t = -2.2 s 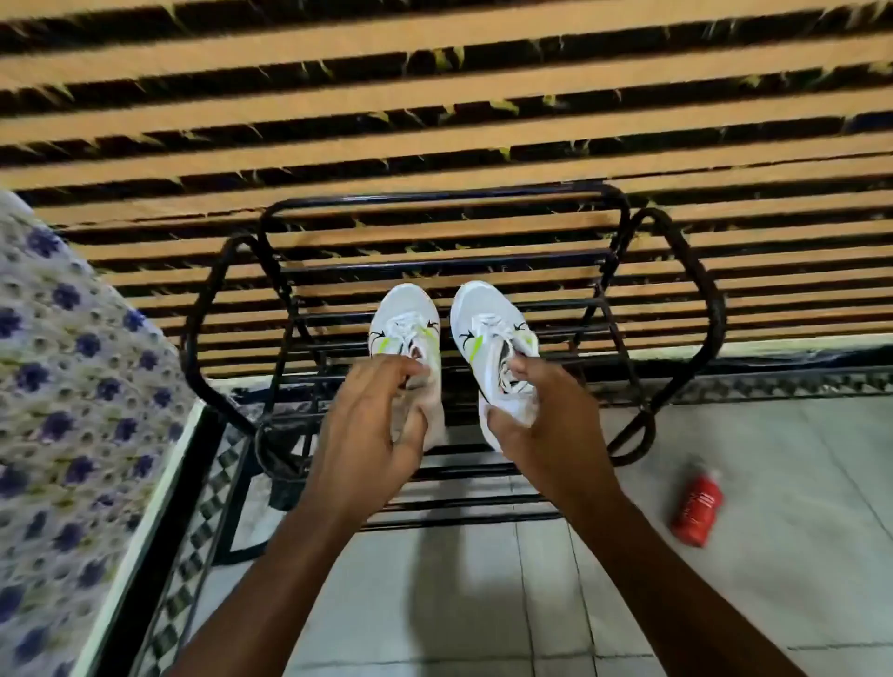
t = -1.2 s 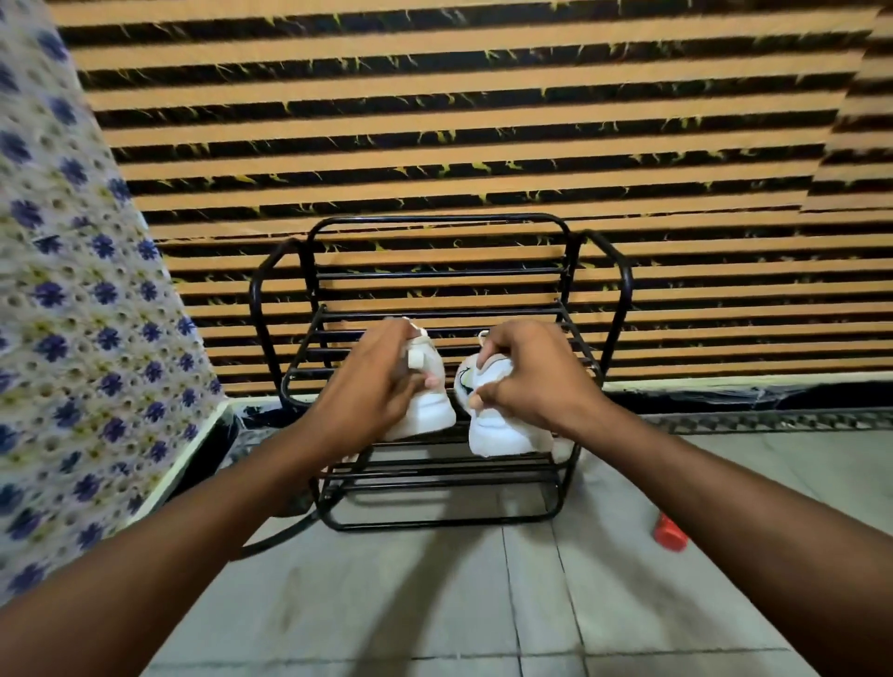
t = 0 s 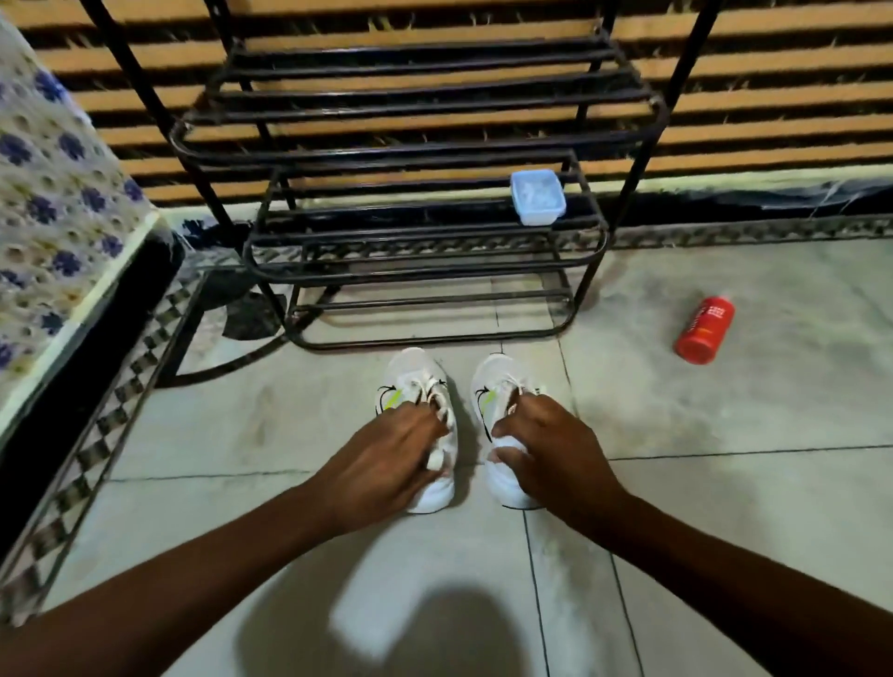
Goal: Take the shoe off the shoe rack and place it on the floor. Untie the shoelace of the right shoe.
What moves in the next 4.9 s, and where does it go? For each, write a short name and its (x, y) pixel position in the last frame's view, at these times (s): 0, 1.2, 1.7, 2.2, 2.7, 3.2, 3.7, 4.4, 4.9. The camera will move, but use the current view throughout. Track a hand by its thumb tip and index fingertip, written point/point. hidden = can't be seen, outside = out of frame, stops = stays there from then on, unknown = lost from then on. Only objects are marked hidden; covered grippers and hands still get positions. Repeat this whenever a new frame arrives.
white shoelace: (511, 391) (520, 417) (514, 406) (520, 411) (516, 413) (509, 412) (501, 395) (491, 381) (505, 408)
left hand: (448, 453)/(440, 437) (488, 435)/(491, 399) (486, 444)/(512, 411) (499, 412)/(510, 410) (504, 404)/(500, 408) (506, 403)/(506, 397) (468, 364)/(478, 364) (442, 322)/(447, 333) (491, 395)/(499, 389)
right hand: (495, 452)/(498, 439) (536, 448)/(545, 427) (543, 436)/(535, 432) (544, 437)/(543, 442) (529, 437)/(525, 425) (532, 438)/(532, 437) (529, 447)/(531, 438) (532, 461)/(531, 433) (526, 464)/(527, 429)

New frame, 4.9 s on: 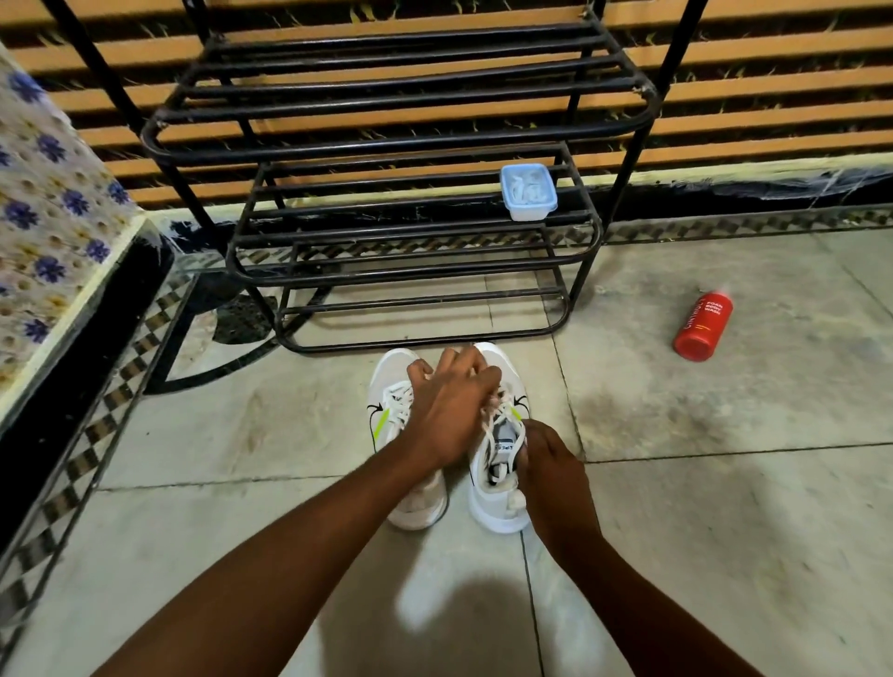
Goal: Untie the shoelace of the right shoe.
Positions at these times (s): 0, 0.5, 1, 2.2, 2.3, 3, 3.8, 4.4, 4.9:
white shoelace: (498, 413) (489, 408) (510, 419) (496, 417) (494, 422) (506, 419) (519, 415) stops
left hand: (483, 399)/(492, 393) (452, 349)/(454, 356) (495, 414)/(503, 416) (496, 466)/(500, 401) (501, 470)/(493, 403) (506, 473)/(490, 413) (501, 472)/(492, 411) (499, 474)/(493, 417) (500, 471)/(494, 408)
right hand: (521, 469)/(522, 433) (526, 456)/(523, 432) (532, 441)/(523, 429) (515, 429)/(504, 416) (515, 431)/(505, 412) (514, 414)/(518, 416) (551, 390)/(556, 391) (537, 409)/(559, 426) (543, 392)/(560, 391)

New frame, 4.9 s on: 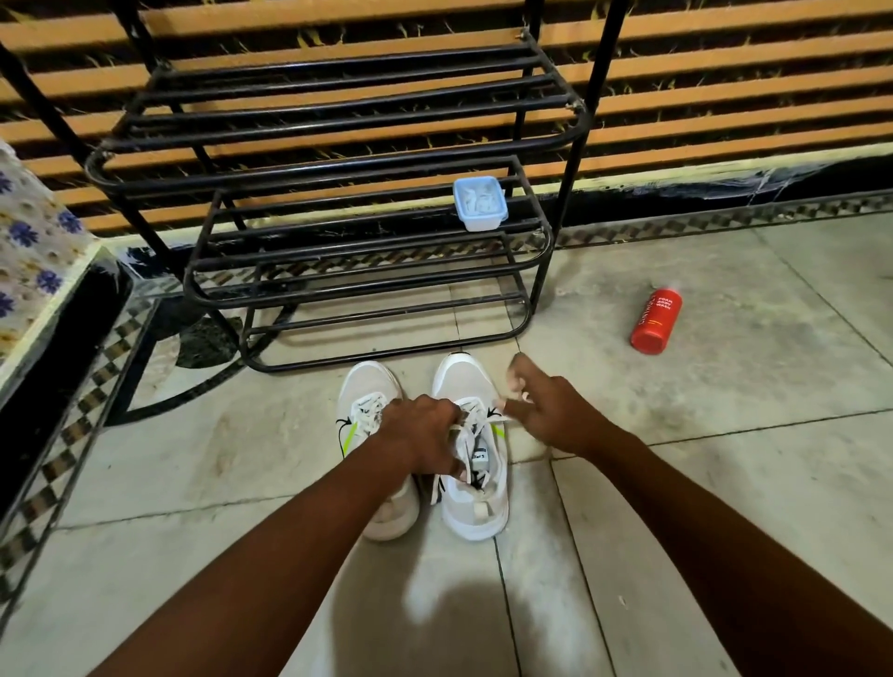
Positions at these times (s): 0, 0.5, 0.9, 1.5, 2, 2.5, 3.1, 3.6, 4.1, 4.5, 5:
white shoelace: (484, 415) (488, 411) (488, 417) (515, 397) (486, 423) (474, 418) (489, 421) (479, 418) (476, 415) (483, 415) (472, 406)
left hand: (468, 474)/(460, 413) (476, 479)/(461, 413) (474, 481)/(461, 414) (479, 478)/(460, 412) (482, 471)/(461, 413) (478, 437)/(463, 408) (457, 425)/(459, 418) (469, 430)/(461, 416) (460, 431)/(461, 411) (472, 426)/(473, 405) (452, 409)/(472, 400)
right hand: (504, 394)/(519, 391) (521, 369)/(520, 372) (520, 404)/(510, 395) (560, 353)/(561, 352) (491, 438)/(493, 429) (479, 441)/(489, 430) (527, 438)/(557, 451) (488, 459)/(491, 435) (499, 456)/(496, 440) (490, 448)/(489, 434) (494, 456)/(488, 439)

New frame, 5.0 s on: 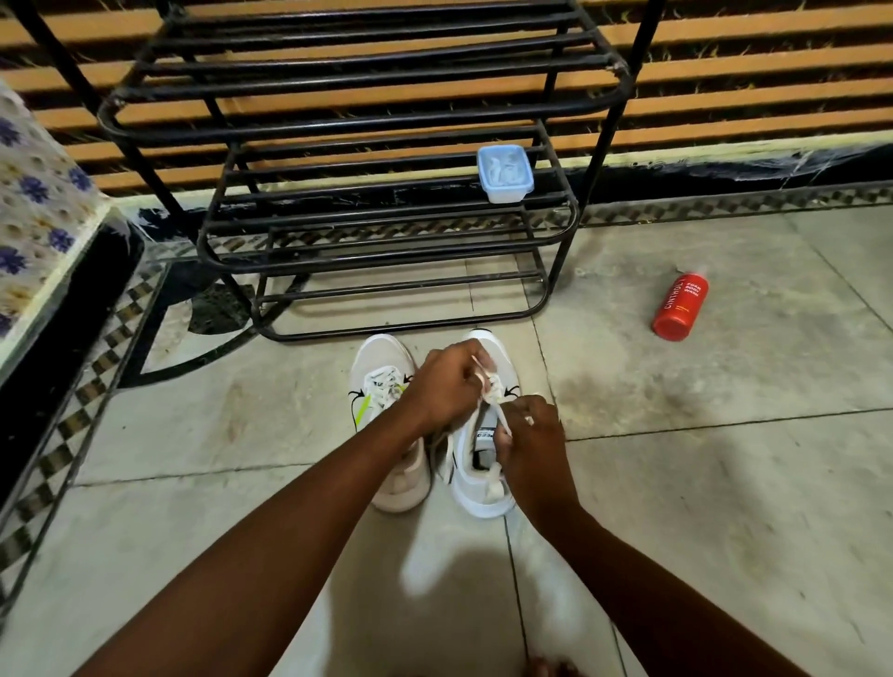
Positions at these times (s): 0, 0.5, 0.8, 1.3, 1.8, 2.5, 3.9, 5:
white shoelace: (488, 384) (490, 396) (464, 379) (479, 387) (487, 390) (455, 385) (480, 392) (461, 386)
left hand: (468, 386)/(488, 377) (476, 396)/(485, 390) (427, 349)/(438, 343) (462, 377)/(466, 376) (472, 386)/(484, 382) (388, 300)/(398, 311) (467, 404)/(476, 397) (429, 384)/(446, 376)
right hand: (508, 434)/(502, 418) (506, 427)/(505, 417) (505, 440)/(502, 422) (505, 440)/(504, 422) (505, 448)/(506, 436) (499, 447)/(503, 432) (498, 418)/(499, 396) (498, 428)/(482, 389)

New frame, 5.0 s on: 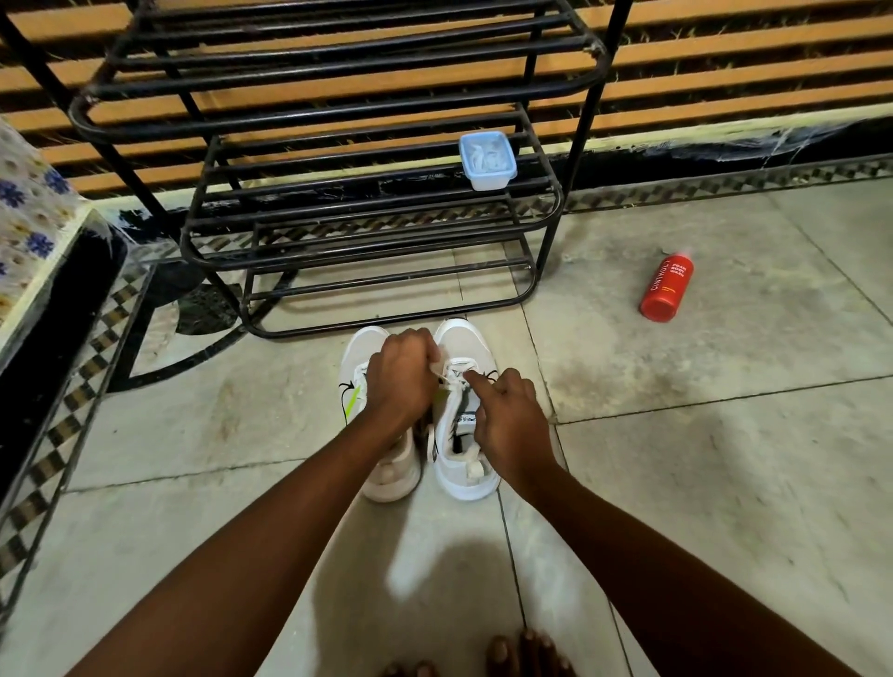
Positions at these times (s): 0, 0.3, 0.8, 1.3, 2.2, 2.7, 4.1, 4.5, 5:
white shoelace: (452, 374) (455, 377) (474, 374) (468, 375) (490, 375) (478, 380) (517, 349) (496, 389) (482, 383)
left hand: (420, 373)/(436, 365) (451, 426)/(455, 378) (479, 440)/(448, 384) (477, 440)/(447, 384) (477, 445)/(448, 389) (479, 444)/(451, 385) stops
right hand: (491, 414)/(474, 376) (473, 386)/(468, 373) (493, 373)/(482, 365) (474, 370)/(483, 374) (532, 350)/(524, 348) (494, 391)/(502, 389) (575, 277)/(565, 288) (529, 362)/(533, 368) (489, 388)/(532, 398)

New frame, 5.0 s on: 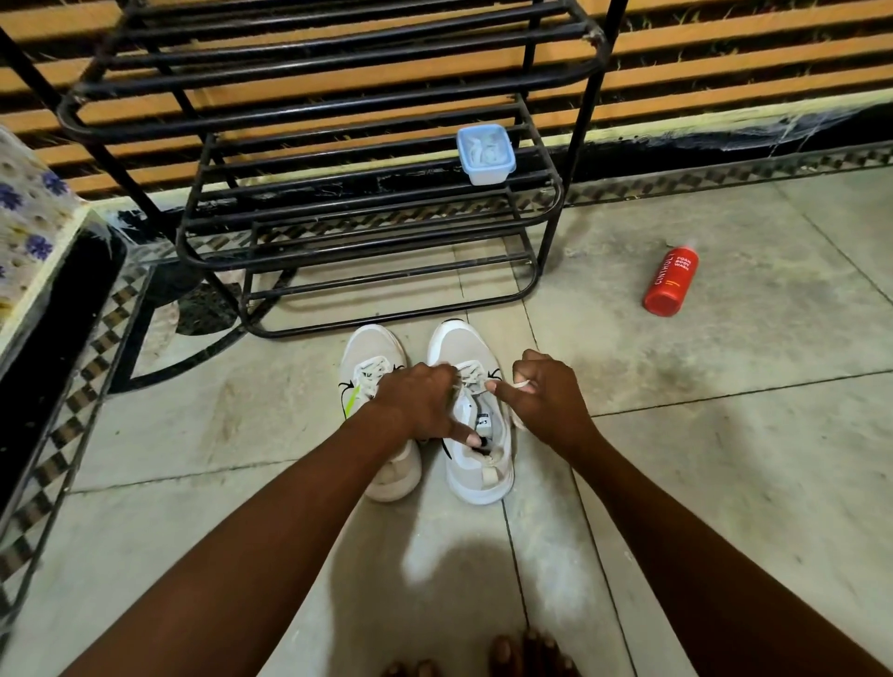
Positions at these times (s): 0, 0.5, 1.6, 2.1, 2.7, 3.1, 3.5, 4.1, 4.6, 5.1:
white shoelace: (483, 381) (503, 398) (475, 375) (475, 374) (467, 364) (469, 366) (469, 369) (477, 371) (475, 373) (462, 372)
left hand: (484, 443)/(453, 380) (484, 432)/(461, 373) (459, 369)/(456, 361) (455, 382)/(466, 381) (449, 359)/(455, 354) (447, 354)/(457, 353) (468, 373)/(464, 366) (461, 334)/(467, 331) (449, 363)/(463, 353) (444, 340)/(451, 337)
right hand: (490, 386)/(533, 396) (537, 393)/(555, 380) (495, 424)/(489, 395) (492, 422)/(485, 397) (495, 417)/(493, 396) (494, 416)/(492, 392) (495, 419)/(495, 391) (497, 421)/(501, 389) (497, 436)/(497, 404) (497, 441)/(497, 408)

